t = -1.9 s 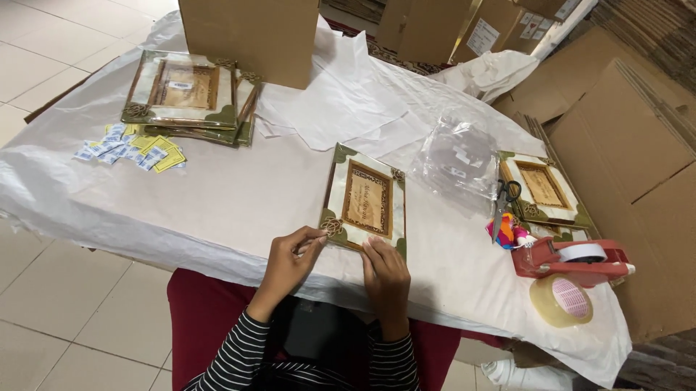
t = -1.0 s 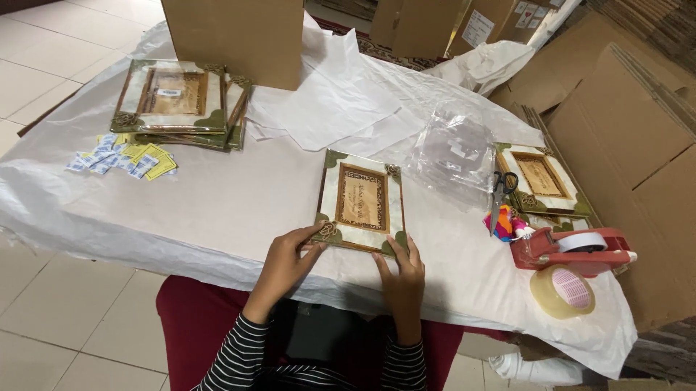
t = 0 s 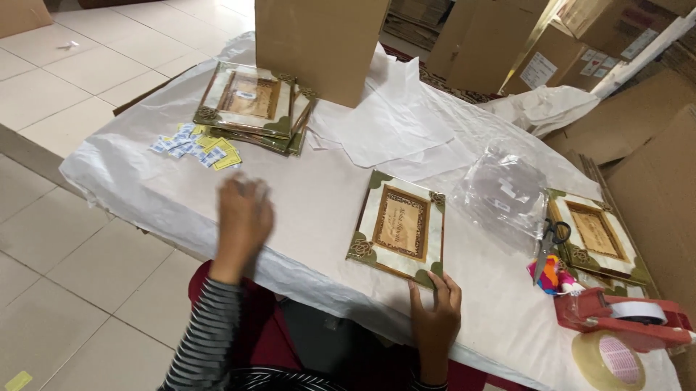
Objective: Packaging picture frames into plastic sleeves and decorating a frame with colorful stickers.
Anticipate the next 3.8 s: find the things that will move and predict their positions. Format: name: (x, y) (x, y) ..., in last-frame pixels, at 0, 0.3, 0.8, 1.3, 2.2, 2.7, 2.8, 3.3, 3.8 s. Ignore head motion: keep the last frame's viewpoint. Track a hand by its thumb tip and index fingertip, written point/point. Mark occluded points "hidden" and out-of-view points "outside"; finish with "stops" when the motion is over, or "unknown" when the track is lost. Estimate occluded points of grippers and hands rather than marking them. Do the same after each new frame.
green and gold picture frame in plastic sleeve: (399, 226) (400, 226) (400, 228) (406, 227) (414, 224) (408, 227) stops
yellow paper label: hidden (222, 149) (298, 196) (386, 251) (426, 282) (448, 298) stops
left hand: (265, 202)/(269, 190) (232, 172)/(236, 169) (238, 165)/(233, 151) (380, 247)/(384, 234) (394, 271)/(410, 256) (397, 277)/(407, 256) (395, 279)/(404, 259) (393, 283)/(395, 278) (404, 287)/(441, 277)
right hand: (412, 286)/(428, 274) (412, 286)/(428, 274) (413, 288)/(429, 274) (410, 287)/(433, 274) (436, 281)/(439, 279) (462, 297)/(462, 291) (462, 297)/(463, 293) (467, 299)/(468, 295) (462, 305)/(463, 299)

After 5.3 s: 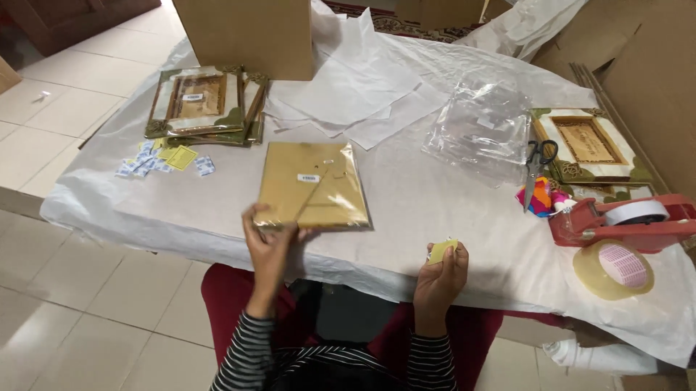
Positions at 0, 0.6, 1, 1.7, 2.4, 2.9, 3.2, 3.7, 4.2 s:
green and gold picture frame in plastic sleeve: (312, 187) (316, 202) stops
yellow paper label: (442, 251) (383, 262) (344, 270) (342, 253) (352, 259) (351, 241) (355, 235) (354, 233) (351, 227)
blue and white silica gel packet: hidden hidden (334, 272) (330, 254) (329, 237) (329, 237) (329, 237) (328, 234) (327, 229)
left hand: (296, 225)/(267, 208) (318, 256)/(288, 243) stops
right hand: (452, 251)/(454, 244) (370, 274)/(376, 273) (330, 284)/(330, 285) (327, 267)/(324, 265) (343, 273)/(337, 266) (350, 258)/(345, 255) (348, 258)/(347, 252) (328, 260)/(334, 237) (325, 262)/(331, 238)

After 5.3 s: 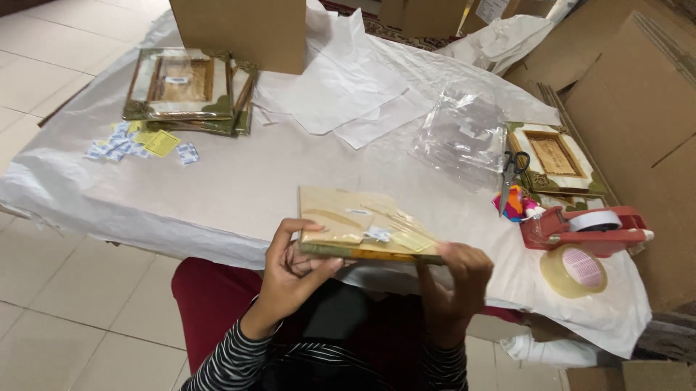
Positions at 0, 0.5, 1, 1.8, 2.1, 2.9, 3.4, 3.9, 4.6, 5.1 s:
green and gold picture frame in plastic sleeve: (364, 226) (397, 218) (404, 209) (410, 204) (406, 202) (402, 206) (404, 204) (407, 204) (405, 197) (405, 197)
left hand: (338, 265)/(322, 232) (351, 216)/(340, 189) (399, 194)/(396, 182) (408, 175)/(408, 170) (411, 167)/(407, 166) (406, 182)/(404, 169) (409, 174)/(406, 174) (411, 173)/(405, 173) (415, 160)/(404, 165) (414, 159)/(403, 163)
right hand: (422, 254)/(438, 251) (442, 233)/(478, 223) (439, 205)/(453, 203) (436, 180)/(434, 181) (435, 171)/(430, 172) (416, 179)/(417, 171) (419, 173)/(422, 176) (419, 173)/(434, 175) (551, 216)/(577, 222) (567, 214)/(579, 217)

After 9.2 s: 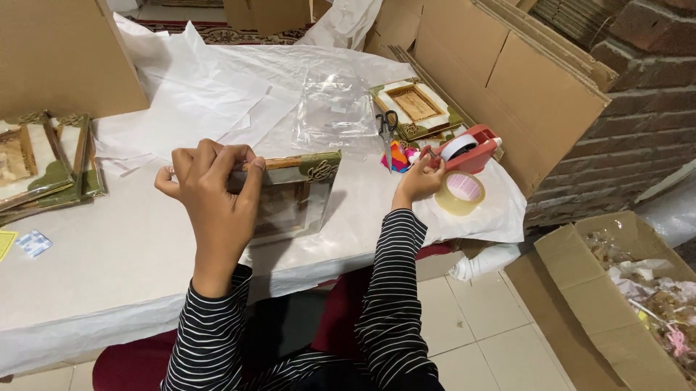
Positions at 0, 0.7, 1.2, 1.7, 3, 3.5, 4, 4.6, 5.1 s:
piece of clear tape: hidden hidden hidden hidden hidden (431, 164) (386, 157) (361, 186) (358, 169)
left hand: (262, 156)/(255, 166) (263, 154)/(255, 163) (263, 155)/(255, 164) (263, 156)/(255, 164) (261, 158)/(254, 164) (261, 158)/(251, 165) (258, 169)/(248, 175) stops
right hand: (427, 155)/(439, 158) (428, 155)/(440, 157) (428, 156)/(439, 157) (430, 158)/(440, 158) (432, 159)/(439, 157) (428, 161)/(439, 157) (380, 164)/(394, 156) (360, 206)/(365, 207) (328, 224)/(335, 224)

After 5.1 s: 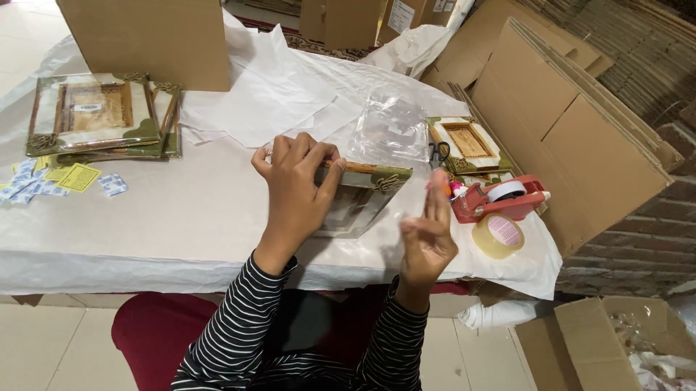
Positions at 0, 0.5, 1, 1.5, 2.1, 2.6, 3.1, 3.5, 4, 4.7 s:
green and gold picture frame in plastic sleeve: (347, 197) (345, 198) (343, 196) (342, 198) (342, 197) (342, 199) (344, 198) (345, 194) (346, 190) (325, 175)
piece of clear tape: (438, 180) (377, 157) (357, 152) (354, 153) (354, 151) (355, 151) (352, 150) (349, 154) hidden hidden
left hand: (345, 159)/(337, 162) (344, 160)/(337, 164) (339, 159)/(337, 164) (334, 157)/(337, 160) (343, 165)/(336, 164) (345, 163)/(337, 166) (345, 162)/(341, 158) (347, 163)/(344, 163) (343, 156)/(338, 157) (321, 180)/(289, 153)
right hand: (399, 222)/(405, 223) (368, 167)/(377, 161) (351, 160)/(359, 149) (343, 167)/(353, 149) (346, 167)/(356, 145) (353, 158)/(358, 141) (355, 154)/(353, 144) (352, 161)/(340, 149) (360, 159)/(348, 166) (361, 177)/(356, 185)

